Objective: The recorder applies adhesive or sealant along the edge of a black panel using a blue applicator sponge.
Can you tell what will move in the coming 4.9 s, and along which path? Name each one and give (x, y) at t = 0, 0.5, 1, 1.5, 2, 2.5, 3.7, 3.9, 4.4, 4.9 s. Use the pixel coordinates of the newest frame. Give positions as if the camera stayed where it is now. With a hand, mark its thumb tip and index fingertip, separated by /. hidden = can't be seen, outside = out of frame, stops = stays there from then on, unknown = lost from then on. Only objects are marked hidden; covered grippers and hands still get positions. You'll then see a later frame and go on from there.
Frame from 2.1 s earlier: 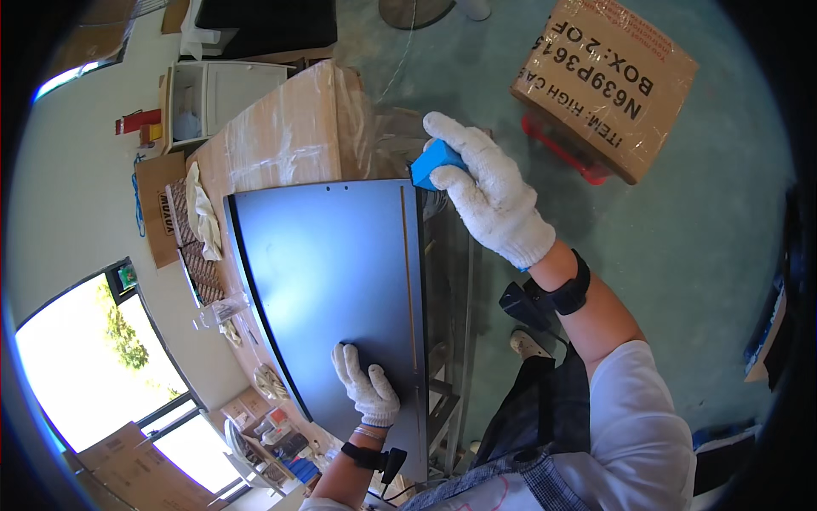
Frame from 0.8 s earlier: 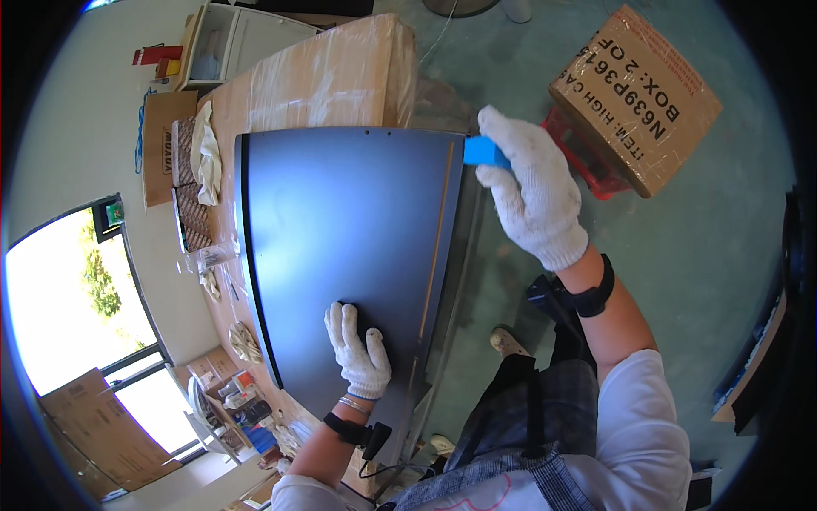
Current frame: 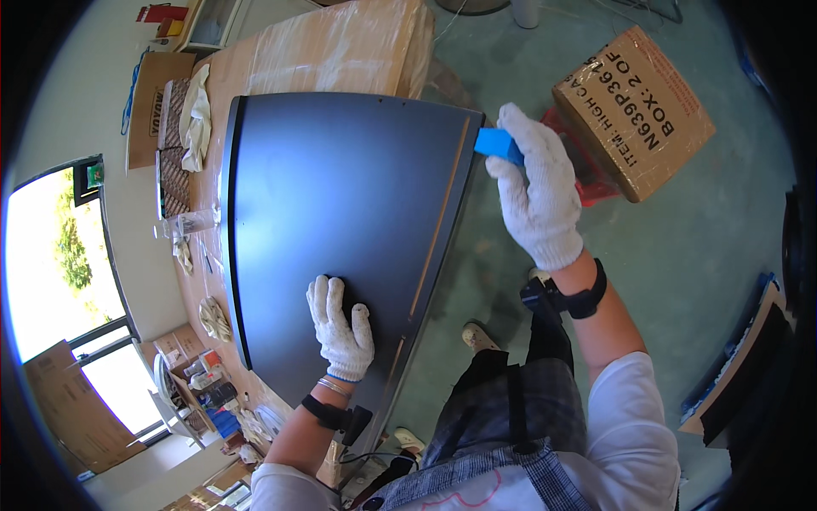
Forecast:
blue applicator sponge: (498, 144) (495, 158) (462, 240) (425, 340) (394, 418) (381, 436) (380, 454) (383, 450) (388, 449) (381, 465)
left hand: (358, 308)/(335, 281) (360, 306)/(336, 280) (357, 301)/(336, 275) (361, 318)/(346, 296) (323, 419)/(316, 405) (363, 457)/(350, 447) unknown
right hand: (489, 163)/(502, 117) (494, 174)/(506, 130) (458, 263)/(464, 224) (430, 342)/(424, 327) (401, 420)/(388, 415) (390, 437)/(375, 435) (382, 451)/(379, 459) (384, 446)/(382, 455) (387, 446)/(386, 453) (381, 471)/(382, 460)

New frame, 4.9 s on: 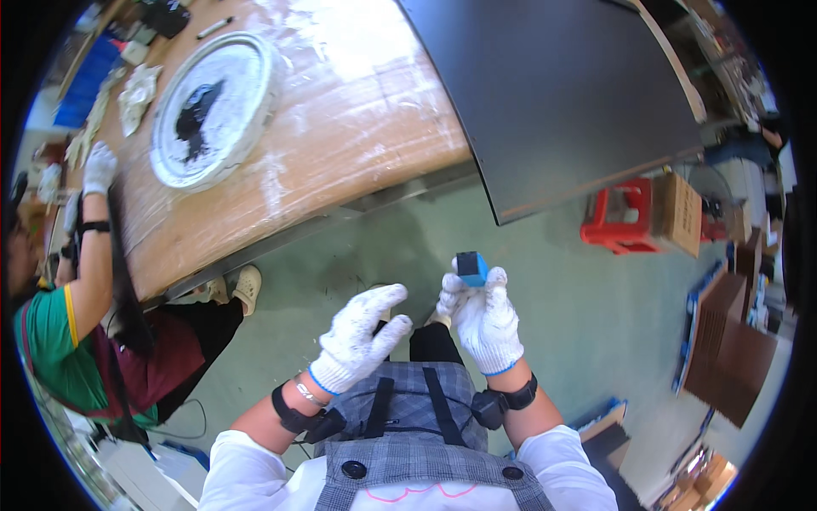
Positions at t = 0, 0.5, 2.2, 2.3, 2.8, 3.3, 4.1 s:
blue applicator sponge: (471, 267) (478, 281) (268, 163) (290, 158) (377, 224) (325, 172) (510, 81)
large white cloth rag: outside outside (576, 30) (583, 183) (483, 240) (466, 230) (511, 204)
left hand: (403, 325)/(399, 294) (495, 310)/(475, 262) (287, 183)/(290, 148) (310, 185)/(314, 142) (391, 265)/(398, 197) (343, 205)/(344, 151) (522, 101)/(516, 90)
right hand: (500, 271)/(457, 263) (511, 275)/(460, 274) (677, 77)/(680, 52) (711, 196)/(710, 167) (502, 235)/(505, 210) (464, 222)/(483, 208) (495, 196)/(523, 202)

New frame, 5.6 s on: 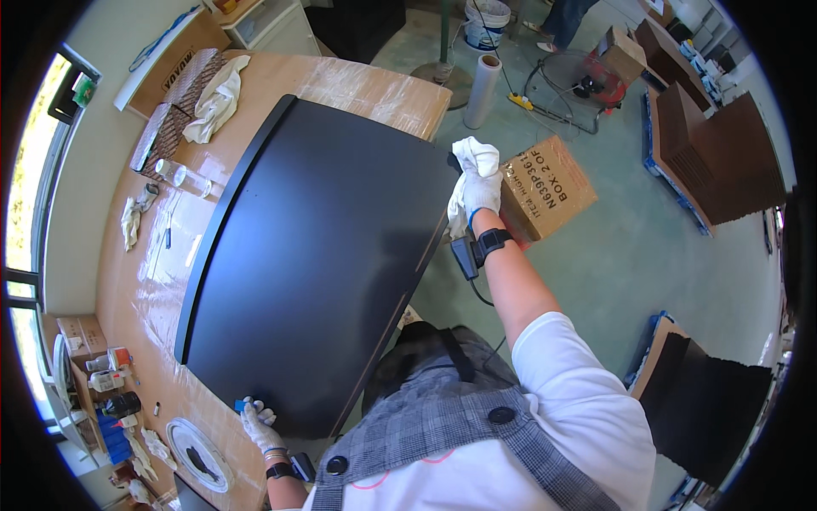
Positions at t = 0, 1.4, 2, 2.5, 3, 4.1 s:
blue applicator sponge: (241, 406) (323, 472) (366, 486) (327, 454) (286, 490) (257, 387)
large white cloth rag: (470, 172) (500, 153) (384, 381) (345, 383) (142, 252) (158, 289)
left hand: (246, 403)/(249, 399) (331, 477)/(313, 455) (380, 492)/(367, 468) (340, 463)/(331, 443) (288, 493)/(279, 477) (273, 436)/(245, 428)
right hand: (464, 160)/(471, 155) (522, 111)/(492, 119) (353, 368)/(339, 391) (322, 384)/(316, 400) (144, 266)/(147, 253) (246, 384)/(253, 377)

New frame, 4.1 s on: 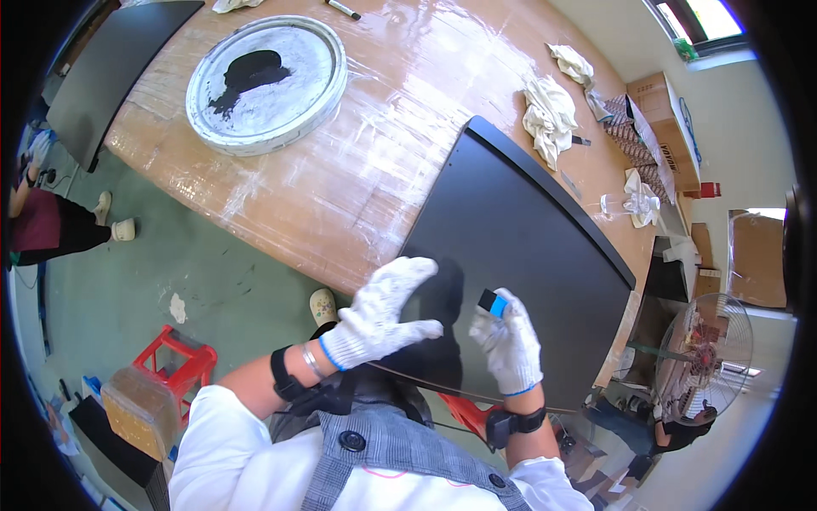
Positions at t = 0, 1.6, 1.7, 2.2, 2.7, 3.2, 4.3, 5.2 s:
blue applicator sponge: (493, 303) (452, 171) (448, 178) (421, 232) (381, 298) (358, 345) (358, 332) (411, 269)
left hand: (436, 329)/(429, 269) (363, 351)/(358, 333) (362, 351)/(357, 333) (359, 361)/(355, 343) (338, 362)/(332, 349) (338, 380)/(333, 369) (324, 396)/(316, 383) (412, 282)/(406, 250)
right hand: (512, 303)/(496, 290) (450, 186)/(451, 157) (450, 189)/(449, 160) (425, 242)/(421, 209) (387, 306)/(374, 276) (366, 354)/(345, 329) (369, 337)/(343, 316) (439, 283)/(406, 297)

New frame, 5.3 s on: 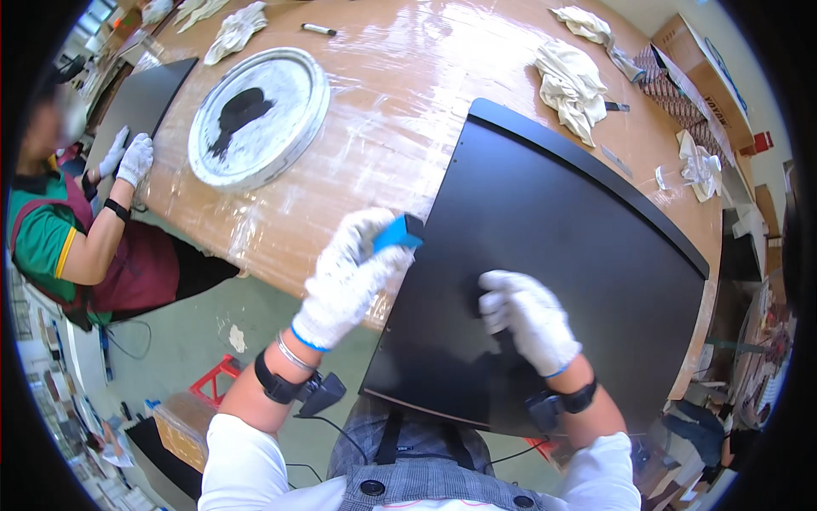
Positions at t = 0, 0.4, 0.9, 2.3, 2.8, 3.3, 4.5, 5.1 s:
blue applicator sponge: (398, 234) (430, 116) (451, 113) (441, 123) (441, 123) (441, 125) (447, 132) (537, 262)
left hand: (402, 256)/(394, 220) (428, 127)/(427, 93) (448, 119)/(456, 94) (448, 139)/(432, 116) (451, 137)/(433, 119) (446, 137)/(431, 117) (449, 149)/(440, 119) (515, 281)/(539, 231)
right hand: (509, 285)/(488, 284) (582, 281)/(587, 266) (581, 286)/(587, 270) (581, 285)/(586, 271) (581, 286)/(586, 271) (581, 287)/(586, 273) (583, 280)/(589, 266) (574, 253)/(513, 245)

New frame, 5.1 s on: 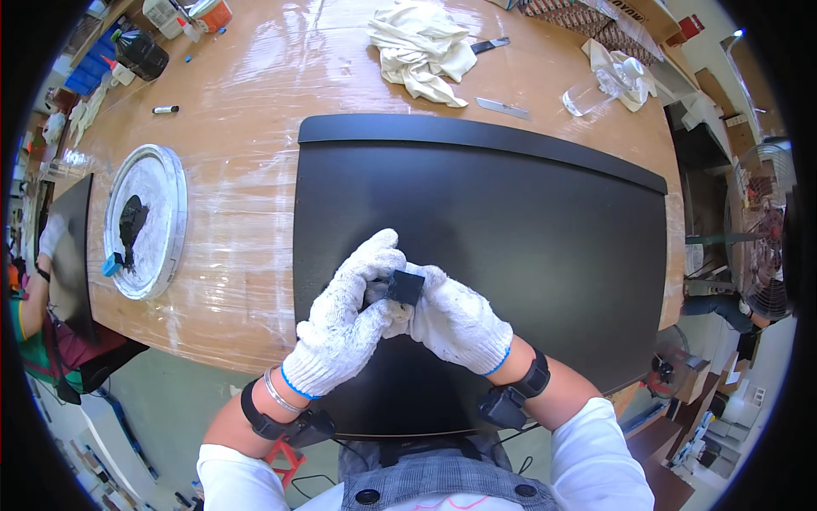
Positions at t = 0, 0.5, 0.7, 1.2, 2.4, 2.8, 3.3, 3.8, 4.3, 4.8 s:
blue applicator sponge: (405, 286) (588, 178) (578, 174) (582, 172) (363, 143) (308, 146) (308, 148) (497, 150) (551, 159) (481, 147)
left hand: (392, 310)/(394, 252) (373, 381)/(367, 334) (369, 389)/(364, 347) (370, 386)/(363, 347) (381, 397)/(380, 364) (376, 406)/(379, 372) stops
right hand: (440, 265)/(374, 276) (581, 186)/(601, 154) (571, 183)/(588, 157) (576, 175)/(592, 151) (369, 155)/(359, 119) (317, 155)/(297, 121) (321, 158)/(302, 125) (493, 163)/(499, 128) (547, 169)/(559, 142) (478, 158)/(483, 124)

